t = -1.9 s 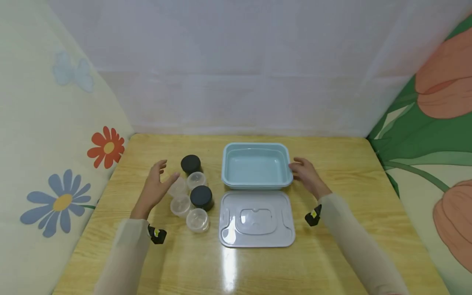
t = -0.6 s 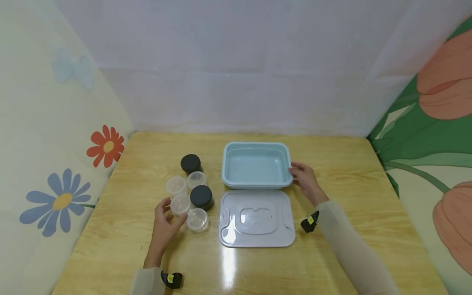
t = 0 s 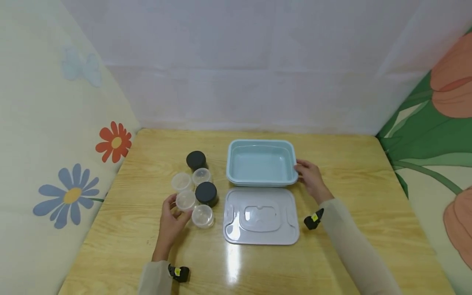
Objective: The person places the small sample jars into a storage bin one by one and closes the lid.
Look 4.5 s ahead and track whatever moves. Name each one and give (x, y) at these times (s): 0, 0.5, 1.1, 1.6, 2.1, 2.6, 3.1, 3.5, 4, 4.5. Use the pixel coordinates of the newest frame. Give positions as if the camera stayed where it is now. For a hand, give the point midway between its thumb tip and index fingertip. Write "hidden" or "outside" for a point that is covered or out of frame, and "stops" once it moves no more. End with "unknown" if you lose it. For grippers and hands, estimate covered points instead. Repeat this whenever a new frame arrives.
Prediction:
small clear plastic jar: (186, 202) (186, 201) (183, 200) (177, 196) (181, 184) (203, 168) (234, 154) (255, 149) (270, 152) (274, 157)
left hand: (176, 203) (178, 200) (176, 200) (171, 195) (174, 185) (195, 168) (226, 153) (248, 148) (262, 152) (266, 155)

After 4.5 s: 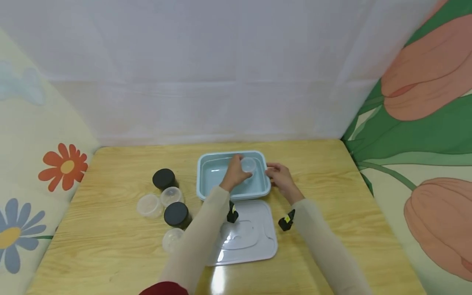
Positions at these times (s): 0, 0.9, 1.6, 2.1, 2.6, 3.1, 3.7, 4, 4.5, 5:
left hand: (240, 166) (233, 165) (200, 169) (172, 189) (159, 217) (164, 233) (170, 238) (170, 240) (167, 238) (165, 234)

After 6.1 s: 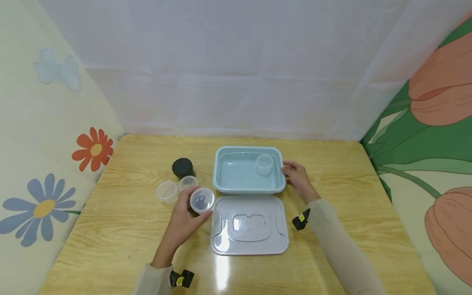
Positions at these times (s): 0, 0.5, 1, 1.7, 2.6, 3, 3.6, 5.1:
small clear plastic jar: (202, 201) (216, 182) (230, 171) (252, 169) (265, 175) (266, 177) stops
left hand: (197, 200) (211, 180) (225, 169) (245, 167) (258, 176) (260, 179) (260, 179) (220, 172)

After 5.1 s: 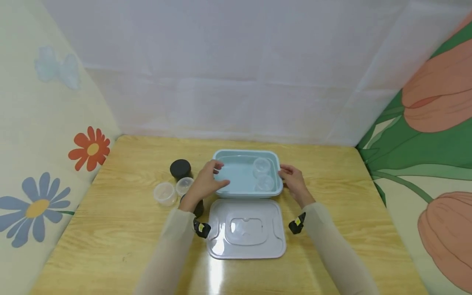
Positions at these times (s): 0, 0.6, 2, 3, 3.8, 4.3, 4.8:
small black-lidded jar: (193, 206) (193, 206) (193, 206) (192, 204) (192, 203) (189, 199) (191, 191)
left hand: (218, 174) (190, 180) (178, 204) (183, 203) (183, 202) (181, 199) (183, 191)

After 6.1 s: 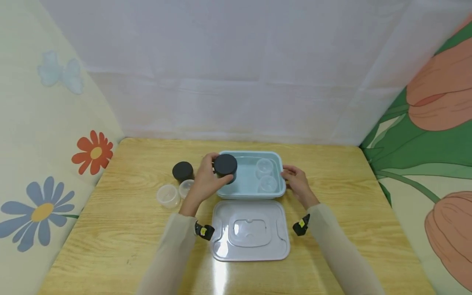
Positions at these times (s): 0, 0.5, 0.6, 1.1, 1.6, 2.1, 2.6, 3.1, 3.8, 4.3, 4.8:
small black-lidded jar: (226, 166) (236, 164) (237, 165) (244, 166) stops
left hand: (218, 165) (228, 164) (229, 164) (237, 164) (238, 164) (239, 164) (238, 166) (235, 164) (229, 161) (218, 163) (202, 168)

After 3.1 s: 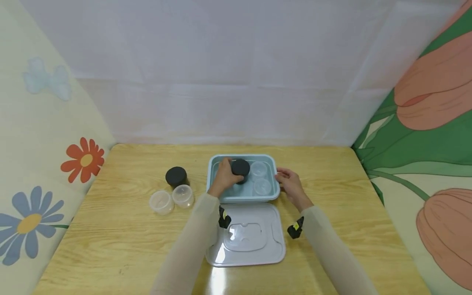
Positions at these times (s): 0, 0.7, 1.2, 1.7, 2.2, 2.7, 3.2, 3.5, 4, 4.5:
left hand: (229, 168) (223, 165) (212, 167) (196, 172) (173, 182) (154, 189) (149, 196) (150, 199) stops

